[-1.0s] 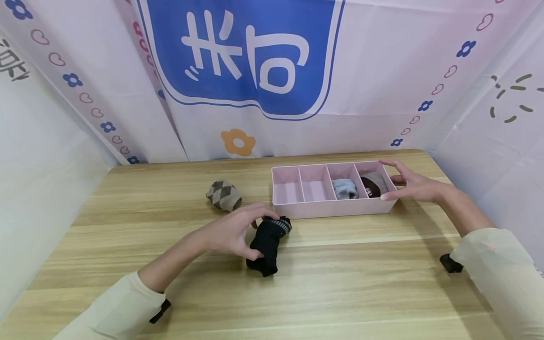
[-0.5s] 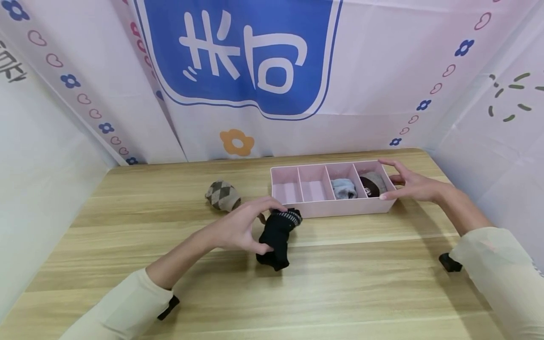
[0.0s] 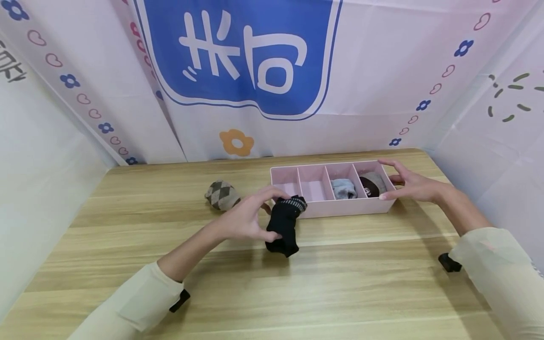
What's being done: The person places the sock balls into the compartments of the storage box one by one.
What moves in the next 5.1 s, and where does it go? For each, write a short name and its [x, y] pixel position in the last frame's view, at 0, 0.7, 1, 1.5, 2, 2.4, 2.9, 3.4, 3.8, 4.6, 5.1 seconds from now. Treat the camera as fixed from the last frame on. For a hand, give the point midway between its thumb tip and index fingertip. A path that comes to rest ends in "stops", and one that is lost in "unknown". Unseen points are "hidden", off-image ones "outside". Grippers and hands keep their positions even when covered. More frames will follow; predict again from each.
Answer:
black sock ball with striped cuff: [285, 226] [295, 206] [301, 195] [305, 184] [311, 179] [313, 179] [313, 183] stops
left hand: [278, 216] [287, 198] [292, 188] [295, 178] [302, 172] [304, 172] [306, 180] [309, 185] [308, 183] [293, 183] [263, 176]

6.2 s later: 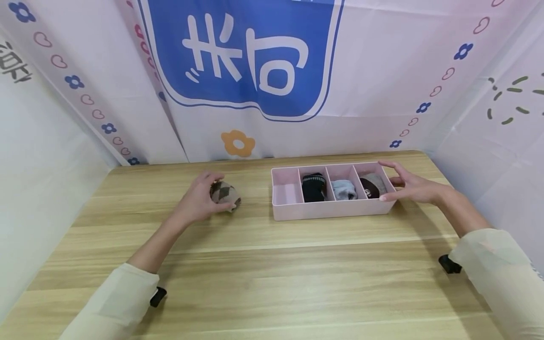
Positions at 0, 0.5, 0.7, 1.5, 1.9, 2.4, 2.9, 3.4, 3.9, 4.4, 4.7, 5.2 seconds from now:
beige and brown argyle sock ball: [224, 196] [225, 195] [225, 195] [225, 195] [224, 196] [227, 195] [238, 191] [250, 186] [260, 180] [275, 176] [281, 177] [286, 183]
left hand: [221, 190] [218, 192] [219, 193] [220, 193] [220, 193] [223, 192] [232, 189] [245, 183] [253, 177] [268, 174] [275, 175] [281, 181]

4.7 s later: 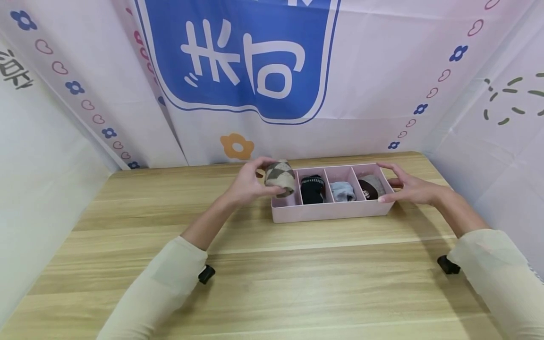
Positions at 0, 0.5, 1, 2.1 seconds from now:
beige and brown argyle sock ball: [280, 179] [284, 185] [286, 188] [286, 194]
left hand: [273, 177] [279, 183] [280, 187] [278, 190]

